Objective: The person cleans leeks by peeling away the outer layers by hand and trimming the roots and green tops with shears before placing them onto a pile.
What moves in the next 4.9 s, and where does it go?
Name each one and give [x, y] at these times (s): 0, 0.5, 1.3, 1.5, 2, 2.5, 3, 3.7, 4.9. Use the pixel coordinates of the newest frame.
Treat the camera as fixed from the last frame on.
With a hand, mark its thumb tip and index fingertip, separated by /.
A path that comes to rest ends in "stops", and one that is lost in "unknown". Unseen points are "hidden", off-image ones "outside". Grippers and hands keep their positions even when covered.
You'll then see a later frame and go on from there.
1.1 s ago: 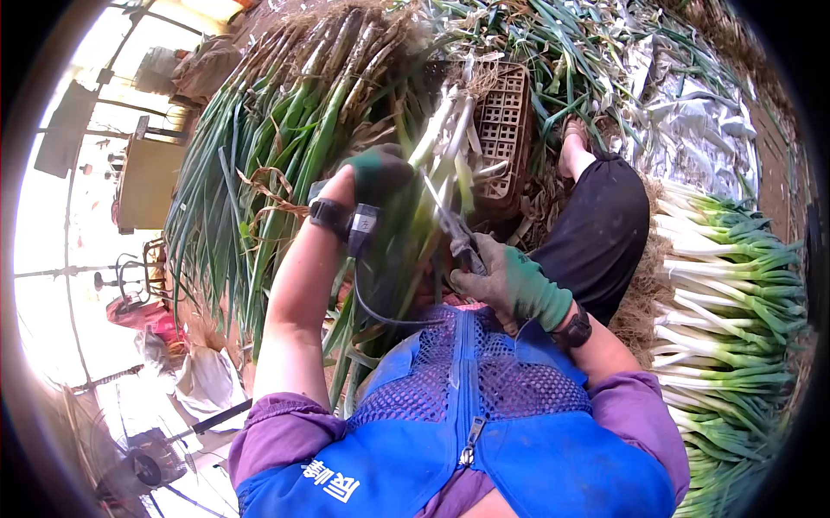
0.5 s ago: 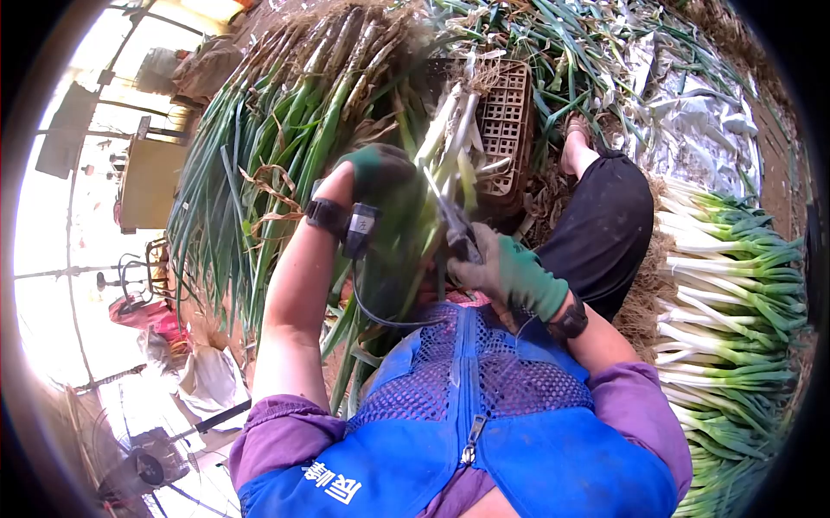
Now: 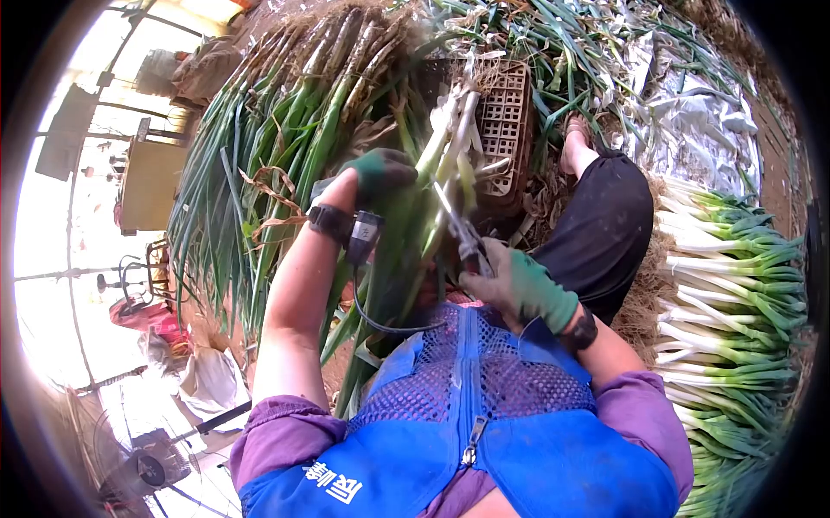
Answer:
metal hand tool with hose: [464, 242] [459, 243] [453, 199] [450, 210] [453, 230] [439, 229] [454, 204] [453, 135] [502, 154]
leek with white stalk and green leaves: [418, 175] [417, 175] [398, 158] [399, 156] [397, 164] [384, 152] [389, 159] [396, 188] [414, 196]
left hand: [400, 184]/[411, 180] [407, 189]/[414, 186] [403, 175]/[407, 161] [399, 168]/[405, 158] [401, 170]/[399, 164] [392, 160]/[393, 148] [398, 174]/[400, 165] [397, 208]/[403, 193] [403, 207]/[401, 203]
right hand: [469, 275]/[475, 253] [463, 283]/[468, 260] [446, 221]/[457, 217] [448, 243]/[458, 236] [452, 270]/[457, 247] [440, 265]/[450, 246] [447, 229]/[457, 214] [443, 154]/[463, 153] [483, 168]/[491, 171]

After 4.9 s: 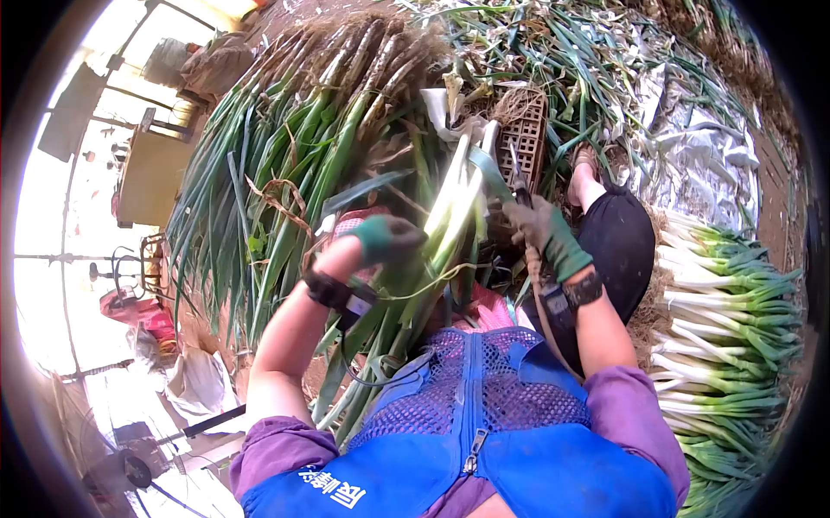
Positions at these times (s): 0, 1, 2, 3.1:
metal hand tool with hose: [521, 192] [493, 202] [449, 260] [459, 184]
leek with long green leaves: hidden [370, 181] [398, 200] [414, 254]
left hand: [420, 238]/[416, 231] [377, 216]/[361, 190] [402, 210]/[390, 186] [412, 295]/[408, 260]
right hand: [503, 205]/[508, 207] [483, 233]/[486, 220] [455, 295]/[457, 270] [449, 207]/[468, 199]

